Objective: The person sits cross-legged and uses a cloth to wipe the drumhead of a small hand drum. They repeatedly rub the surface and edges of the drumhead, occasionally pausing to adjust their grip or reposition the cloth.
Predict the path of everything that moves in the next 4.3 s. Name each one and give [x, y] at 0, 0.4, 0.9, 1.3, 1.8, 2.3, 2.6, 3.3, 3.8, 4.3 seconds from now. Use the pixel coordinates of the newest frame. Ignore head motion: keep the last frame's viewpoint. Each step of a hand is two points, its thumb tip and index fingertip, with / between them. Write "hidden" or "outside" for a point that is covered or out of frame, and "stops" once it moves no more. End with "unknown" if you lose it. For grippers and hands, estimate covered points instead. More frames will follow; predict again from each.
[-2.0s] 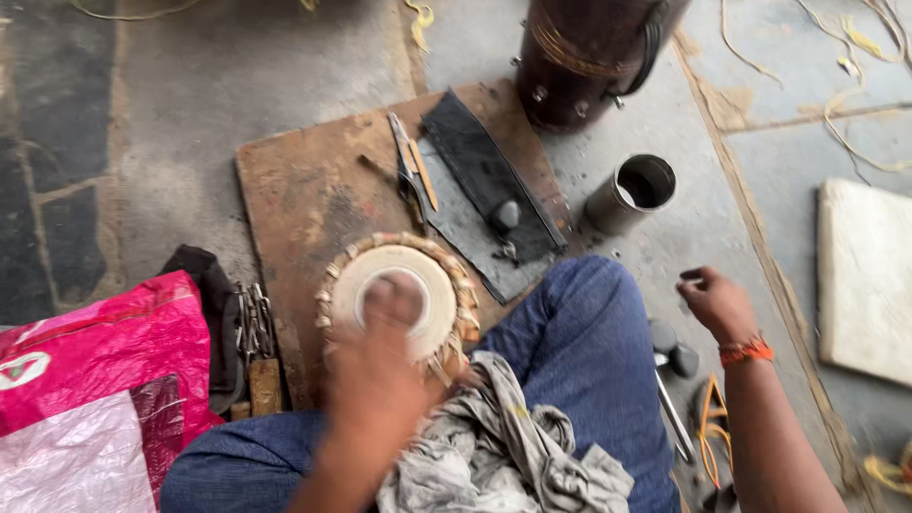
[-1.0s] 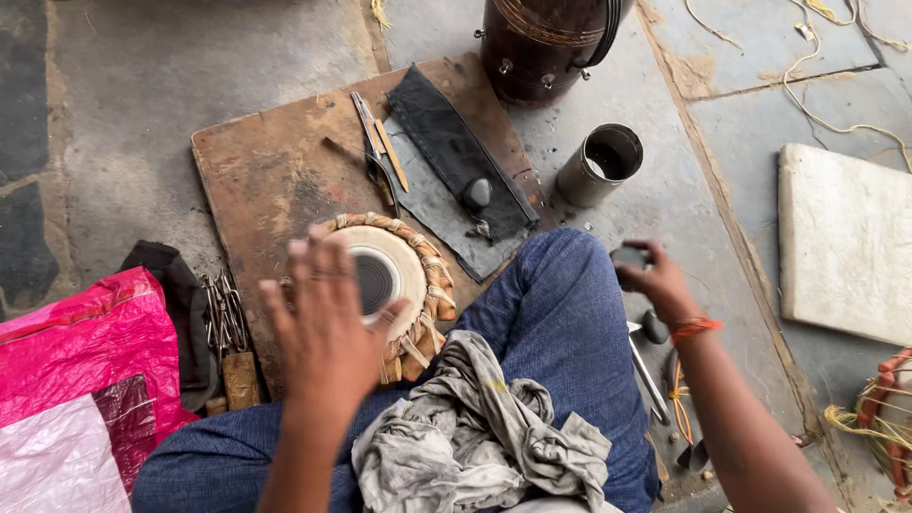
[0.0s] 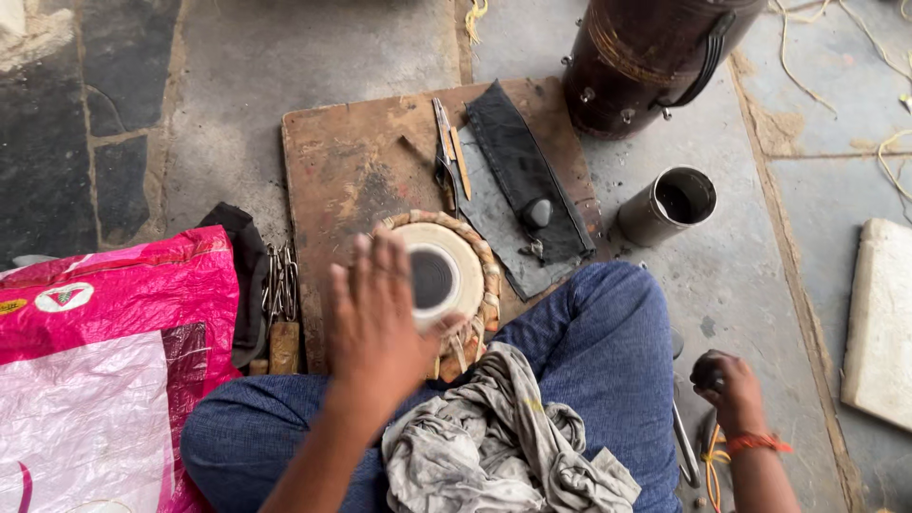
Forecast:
small tabla hand drum: [425, 288] [431, 279] [414, 281] [436, 286] [443, 285] [461, 292] stops
dark round polishing stone: [707, 373] [664, 338] [616, 320] [566, 301] [474, 267] [452, 260] [438, 255] hidden hidden hidden
left hand: [486, 341]/[424, 255] [510, 351]/[458, 263] [507, 350]/[444, 260] [483, 330]/[452, 254] [421, 223]/[425, 199] [403, 220]/[424, 224] [404, 215]/[428, 221] [429, 218]/[445, 211] [419, 214]/[443, 220] [421, 216]/[448, 206]
right hand: [708, 348]/[704, 344] [649, 328]/[668, 323] [758, 327]/[716, 340] unknown

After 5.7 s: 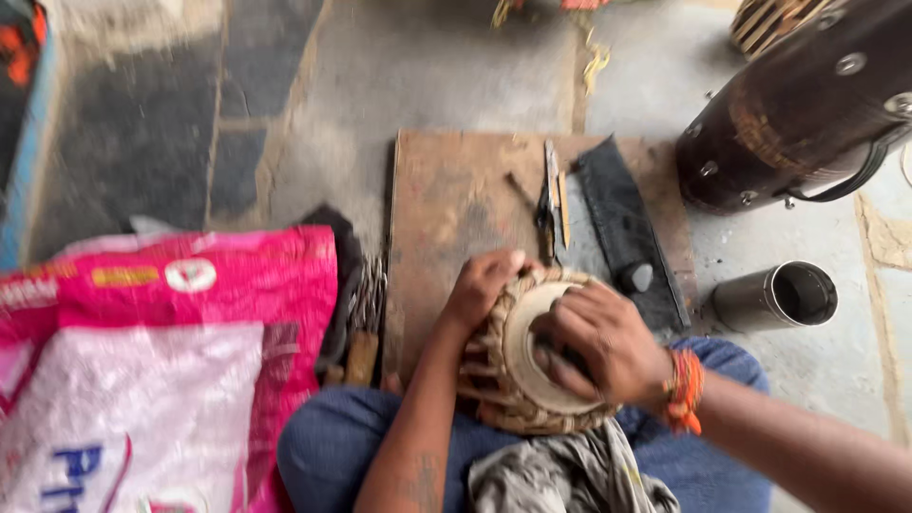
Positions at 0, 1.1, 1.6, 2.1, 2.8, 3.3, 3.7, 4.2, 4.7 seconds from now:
small tabla hand drum: [544, 351] [556, 340] [557, 346] [550, 341] [569, 348] [565, 344] [557, 344] [552, 341] [568, 356]
dark round polishing stone: [561, 352] hidden hidden hidden hidden hidden hidden hidden [566, 327]
left hand: [520, 258]/[535, 269] [518, 261]/[516, 264] [534, 253]/[553, 258] [528, 256]/[548, 260] [529, 261]/[537, 247] [530, 272]/[546, 263] [544, 265]/[566, 258] [526, 266]/[533, 259] [536, 265]/[557, 271]
right hand: [532, 360]/[530, 330] [535, 326]/[540, 302] [537, 361]/[544, 337] [500, 373]/[511, 344] [525, 361]/[529, 340] [523, 350]/[542, 335] [521, 344]/[533, 325] [517, 310]/[539, 296] [535, 333]/[551, 319]

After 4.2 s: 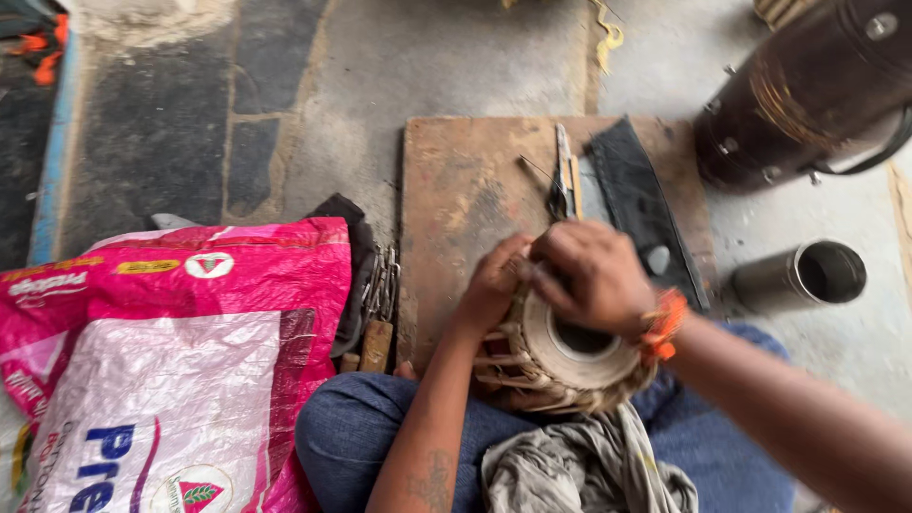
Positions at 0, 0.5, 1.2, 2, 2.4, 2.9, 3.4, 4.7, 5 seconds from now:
small tabla hand drum: [564, 328] [581, 342] [570, 338] [563, 335] [564, 331] [565, 344] [572, 328] [575, 330] [569, 335]
dark round polishing stone: hidden [577, 311] hidden hidden hidden hidden [586, 321] hidden [584, 330]
left hand: [537, 252]/[544, 245] [547, 251]/[568, 256] [537, 252]/[554, 259] [531, 246]/[548, 258] [518, 251]/[530, 259] [530, 248]/[538, 250] [525, 252]/[522, 256] [532, 263]/[553, 250] [537, 264]/[554, 255]
right hand: [527, 296]/[549, 281] [545, 318]/[561, 304] [524, 339]/[531, 320] [527, 338]/[531, 314] [517, 335]/[531, 322] [530, 317]/[544, 297] [549, 331]/[557, 308] [515, 372]/[538, 350] [543, 334]/[557, 309]

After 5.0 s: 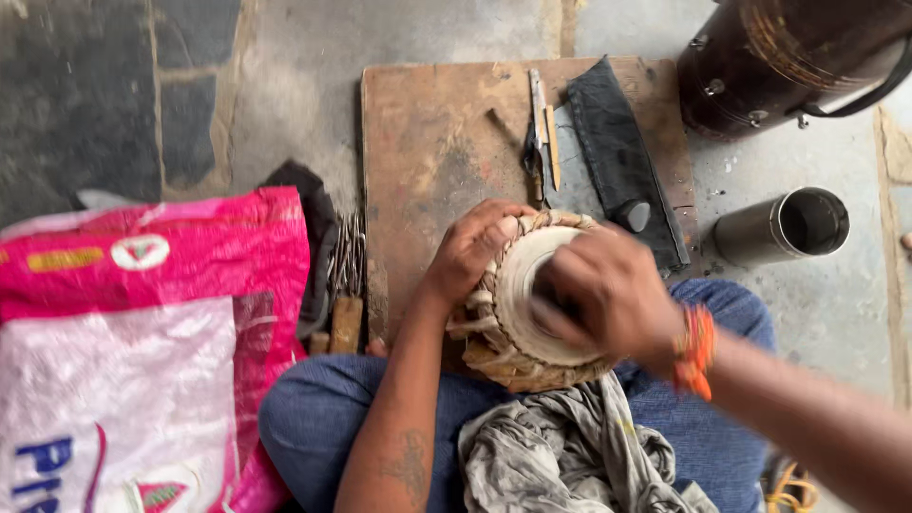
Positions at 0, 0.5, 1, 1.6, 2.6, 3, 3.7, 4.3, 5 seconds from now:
left hand: [507, 226]/[527, 214] [506, 223]/[527, 202] [488, 227]/[506, 228] [517, 222]/[531, 214] [494, 215]/[517, 212] [516, 214]/[541, 205] [505, 215]/[497, 210] [499, 212]/[518, 214] [515, 208]/[535, 209]
right hand: [515, 303]/[529, 276] [489, 332]/[520, 317] [491, 323]/[507, 289] [526, 265]/[544, 250] [486, 307]/[490, 273] [503, 311]/[504, 289] [515, 288]/[523, 257] [497, 296]/[514, 274] [521, 316]/[538, 287]

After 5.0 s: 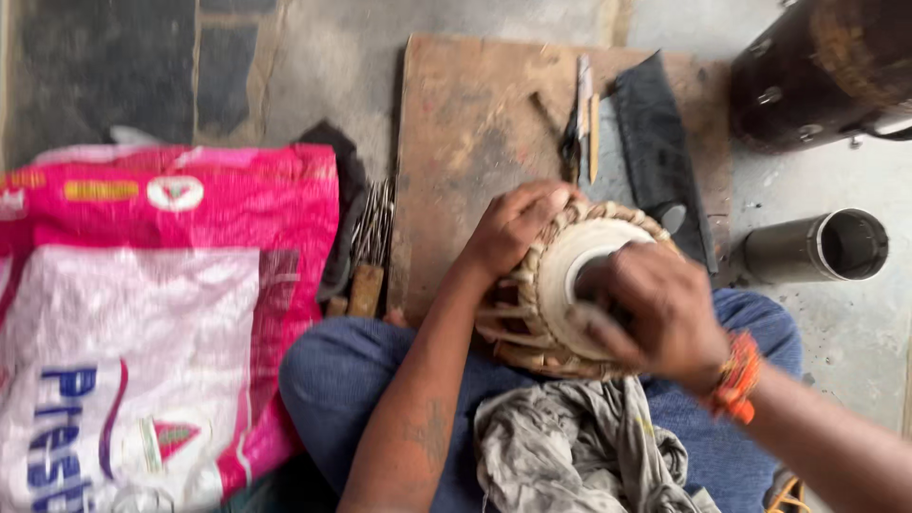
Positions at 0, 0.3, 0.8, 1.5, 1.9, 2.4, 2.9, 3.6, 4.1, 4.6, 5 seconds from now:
dark round polishing stone: [598, 289] [606, 263] hidden hidden hidden hidden hidden hidden hidden hidden hidden
left hand: [556, 196]/[574, 200] [534, 206]/[529, 206] [555, 206]/[571, 209] [554, 204]/[568, 207] [553, 204]/[567, 203] [545, 207]/[558, 209] [538, 212]/[551, 211] [536, 210]/[548, 210] [531, 209]/[545, 211] [527, 200]/[541, 206] [510, 165]/[528, 169]
right hand: [554, 306]/[576, 279] [556, 258]/[578, 242] [544, 317]/[548, 298] [605, 300]/[603, 281] [595, 312]/[589, 277] [590, 275]/[605, 260] [567, 353]/[551, 315] [584, 329]/[583, 312] [598, 262]/[591, 237] [545, 329]/[531, 289] [513, 265]/[510, 232]

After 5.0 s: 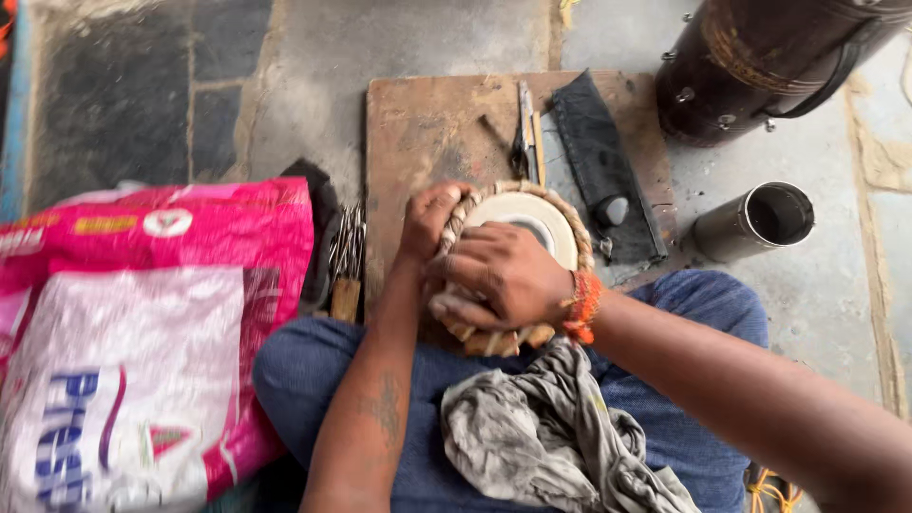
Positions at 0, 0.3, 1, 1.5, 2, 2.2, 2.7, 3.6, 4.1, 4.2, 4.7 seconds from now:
small tabla hand drum: [512, 265] [519, 263] [529, 270] [528, 278] [540, 274] [540, 274] [537, 269] [530, 271] [529, 270] [526, 276] [519, 261]
dark round polishing stone: hidden hidden hidden hidden [523, 262] [500, 241] hidden hidden hidden hidden hidden
left hand: [458, 179]/[478, 183] [448, 197]/[457, 178] [473, 202]/[493, 195] [487, 214]/[500, 203] [529, 269]/[501, 206] [515, 225]/[503, 214] [512, 166]/[525, 150] [587, 232]/[589, 227] [620, 257]/[617, 249] [605, 231]/[601, 223] [621, 255]/[623, 245]
right hand: [459, 259]/[453, 231] [448, 221]/[450, 203] [479, 301]/[466, 268] [503, 235]/[493, 219] [511, 229]/[493, 160] [555, 235]/[584, 166] [524, 336]/[577, 201] [537, 353]/[584, 234] [545, 350]/[595, 244] [546, 346]/[595, 243] [534, 331]/[571, 251]

